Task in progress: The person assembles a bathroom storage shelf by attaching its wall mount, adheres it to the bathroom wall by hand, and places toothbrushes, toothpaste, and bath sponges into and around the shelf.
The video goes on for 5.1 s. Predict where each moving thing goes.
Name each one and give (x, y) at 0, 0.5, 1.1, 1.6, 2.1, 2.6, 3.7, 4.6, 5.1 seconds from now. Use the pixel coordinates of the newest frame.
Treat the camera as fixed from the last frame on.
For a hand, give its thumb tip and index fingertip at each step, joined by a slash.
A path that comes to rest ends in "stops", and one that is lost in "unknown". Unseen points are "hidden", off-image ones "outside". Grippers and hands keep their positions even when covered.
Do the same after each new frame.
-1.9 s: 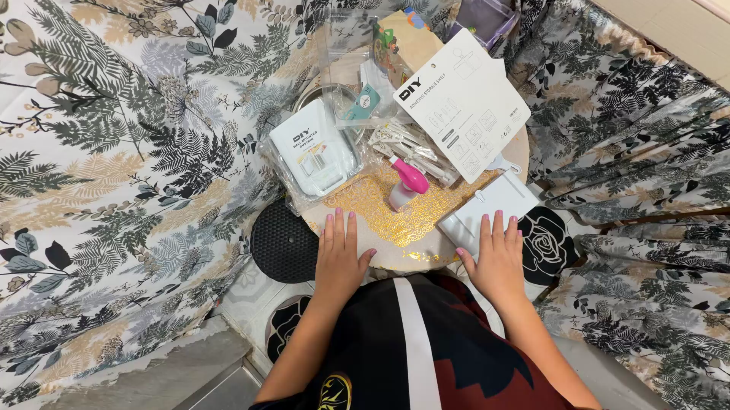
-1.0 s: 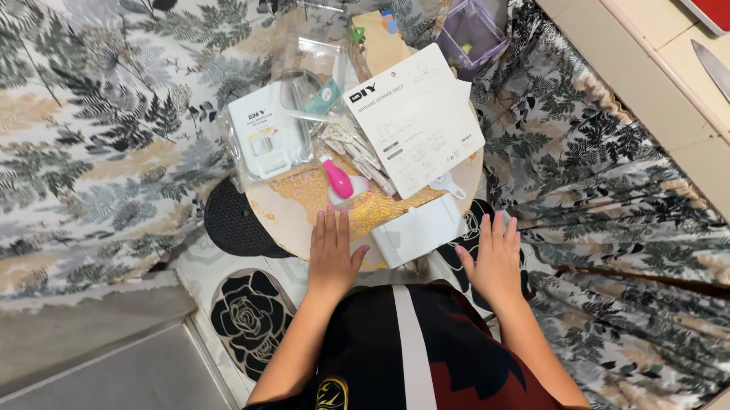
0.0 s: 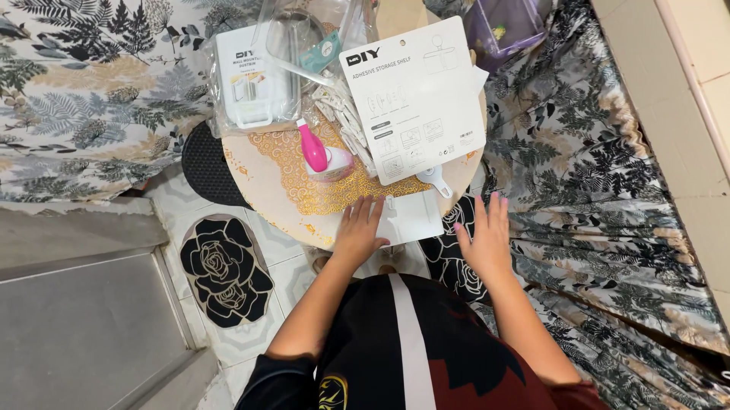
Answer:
white plastic storage shelf: (398, 220) (390, 226) (361, 233) (352, 252) (352, 252) (352, 252) (365, 267) (391, 274) (374, 277)
round grey and white wall mount: (432, 178) (432, 179) (455, 227) (405, 245) (395, 247) (407, 248) (446, 278) (434, 287) (435, 294)
left hand: (389, 244)/(380, 196) (377, 252)/(383, 246) (377, 259)/(372, 244) (397, 289)/(399, 273) (360, 292)/(372, 278) (376, 295)/(391, 277) (360, 274)/(350, 273) (380, 311)/(381, 304) (371, 318)/(370, 312)
right hand: (458, 227)/(480, 200) (440, 198)/(448, 183) (484, 233)/(480, 224) (426, 262)/(416, 254) (405, 282)/(398, 266) (395, 314)/(395, 263) (447, 305)/(423, 279) (429, 299)/(396, 309) (421, 315)/(386, 321)

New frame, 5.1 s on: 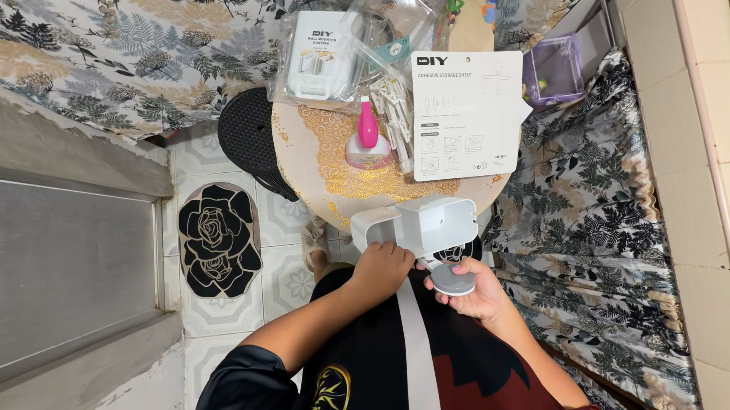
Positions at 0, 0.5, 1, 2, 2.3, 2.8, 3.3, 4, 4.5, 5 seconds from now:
white plastic storage shelf: (415, 229) (405, 215) (409, 218) (373, 224) (335, 254) (269, 318) (232, 330) (227, 329) (221, 319) (160, 341)
round grey and white wall mount: (451, 277) (441, 277) (446, 261) (426, 273) (399, 271) (319, 276) (258, 273) (254, 268) (246, 256) (174, 269)
left hand: (401, 268)/(402, 261) (391, 253)/(393, 247) (393, 255)/(393, 254) (372, 245)/(363, 248) (334, 254)/(326, 256) (265, 299)/(265, 291) (223, 311)/(230, 305) (220, 313)/(223, 309) (217, 308)/(216, 305) (157, 323)/(157, 324)
right hand: (457, 266)/(420, 267) (447, 271)/(421, 255) (439, 277)/(452, 240) (434, 289)/(427, 259) (411, 282)/(409, 269) (318, 275)/(323, 260) (253, 267)/(261, 257) (248, 263)/(258, 255) (244, 241)/(246, 234) (168, 297)/(189, 261)

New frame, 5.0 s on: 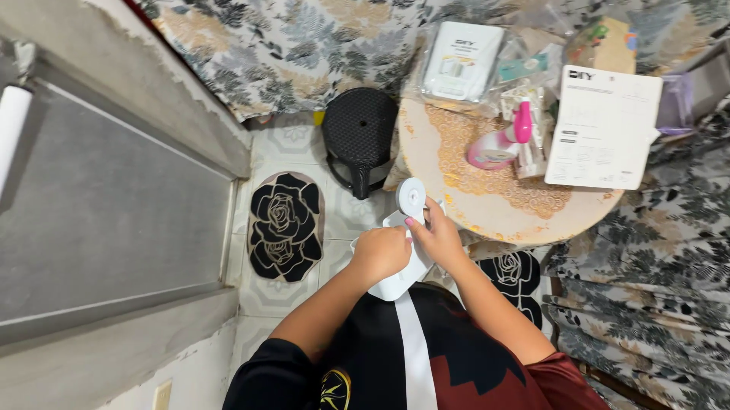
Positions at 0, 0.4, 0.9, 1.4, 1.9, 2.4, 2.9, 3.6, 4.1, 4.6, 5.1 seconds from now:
white plastic storage shelf: (399, 260) (376, 274) (434, 278) (457, 320) (465, 340) (471, 337) (479, 337) (369, 319) (196, 309) (164, 294) (220, 269)
round grey and white wall mount: (413, 200) (391, 213) (423, 214) (423, 258) (446, 278) (454, 278) (483, 286) (360, 285) (188, 280) (158, 268) (234, 253)
left hand: (407, 241)/(398, 244) (393, 260)/(388, 263) (409, 244)/(389, 209) (435, 269)/(418, 253) (464, 295)/(446, 280) (472, 298)/(457, 290) (514, 335)/(491, 308) (373, 321)/(352, 305) (175, 303)/(151, 285) (137, 288)/(129, 279) (236, 273)/(223, 266)
right hand: (409, 223)/(422, 197) (387, 230)/(396, 208) (441, 236)/(413, 216) (451, 250)/(428, 263) (442, 296)/(438, 282) (453, 289)/(445, 276) (477, 310)/(451, 247) (377, 306)/(353, 249) (216, 298)/(202, 246) (187, 292)/(169, 237) (252, 268)/(245, 225)

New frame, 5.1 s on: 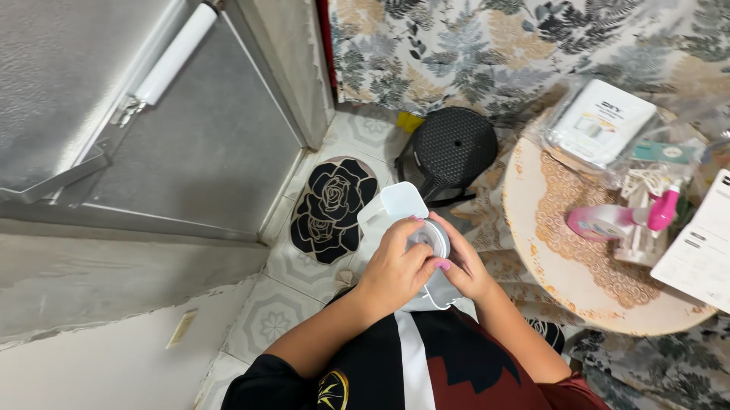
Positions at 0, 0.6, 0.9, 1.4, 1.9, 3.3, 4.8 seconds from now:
white plastic storage shelf: (411, 251) (500, 281) (520, 289) (517, 291) (500, 281) (241, 182) (66, 37)
round grey and white wall mount: (430, 241) (529, 284) (549, 291) (542, 284) (520, 269) (227, 146) (43, 3)
grey metal door with frosted panel: (125, 108) (125, 108) (125, 108) (125, 108) (125, 108) (125, 108) outside
left hand: (440, 264)/(429, 252) (550, 310)/(534, 296) (570, 317)/(554, 304) (577, 313)/(554, 293) (545, 291)/(532, 280) (222, 153)/(216, 151) outside
right hand: (438, 261)/(433, 217) (532, 303)/(536, 260) (557, 324)/(554, 267) (541, 313)/(539, 262) (518, 295)/(514, 254) (247, 177)/(233, 135) (59, 18)/outside

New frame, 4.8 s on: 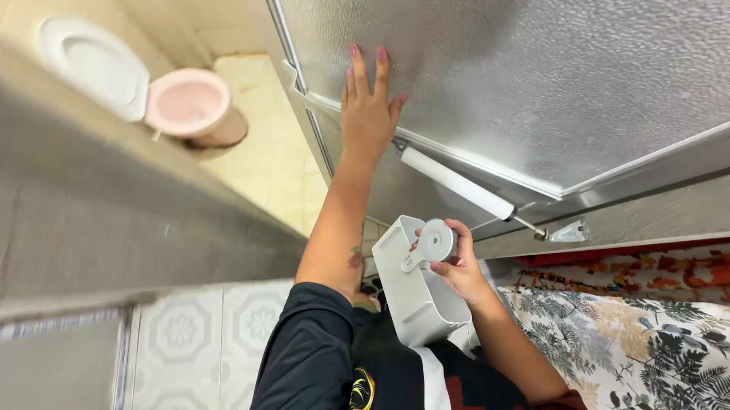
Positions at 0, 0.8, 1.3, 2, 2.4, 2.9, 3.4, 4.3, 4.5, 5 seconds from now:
white plastic storage shelf: (417, 285) (453, 192) (466, 200) (460, 195) (457, 182) (424, 127) (404, 54) outside outside outside
round grey and white wall mount: (435, 243) (510, 195) (527, 204) (518, 209) (516, 176) (452, 87) (409, 4) outside outside outside
grey metal door with frosted panel: (490, 102) (586, 23) (571, 8) outside (574, 6) outside stops
left hand: (404, 96)/(382, 49) (529, 0)/outside (551, 32)/outside (549, 160)/(554, 156) (532, 132)/(552, 127) (461, 23)/outside outside outside outside outside
right hand: (431, 267)/(446, 221) (505, 187)/(531, 194) (536, 199)/(551, 209) (526, 202)/(541, 213) (520, 168)/(533, 173) (447, 78)/(455, 75) (403, 15)/(410, 5) outside outside outside

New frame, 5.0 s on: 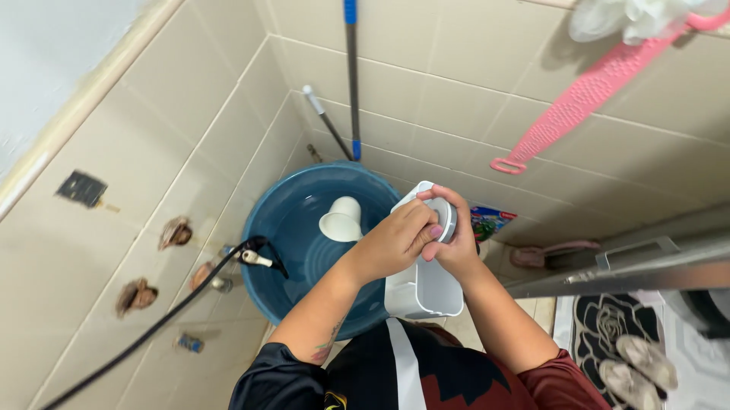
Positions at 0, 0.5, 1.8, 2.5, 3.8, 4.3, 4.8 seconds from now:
white plastic storage shelf: (422, 264) (443, 253) (476, 252) (463, 259) (467, 186) (448, 156) (449, 76)
round grey and white wall mount: (441, 220) (467, 207) (499, 209) (479, 216) (488, 124) (462, 93) outside
left hand: (440, 233)/(429, 230) (463, 224)/(453, 212) (493, 225)/(489, 218) (466, 208)/(458, 202) (403, 189)/(398, 173) (422, 186)/(395, 138) (399, 102)/(382, 53)
right hand: (429, 262)/(436, 190) (450, 248)/(463, 176) (485, 257)/(489, 175) (475, 256)/(473, 186) (453, 122)/(494, 103) (439, 87)/(488, 60) outside

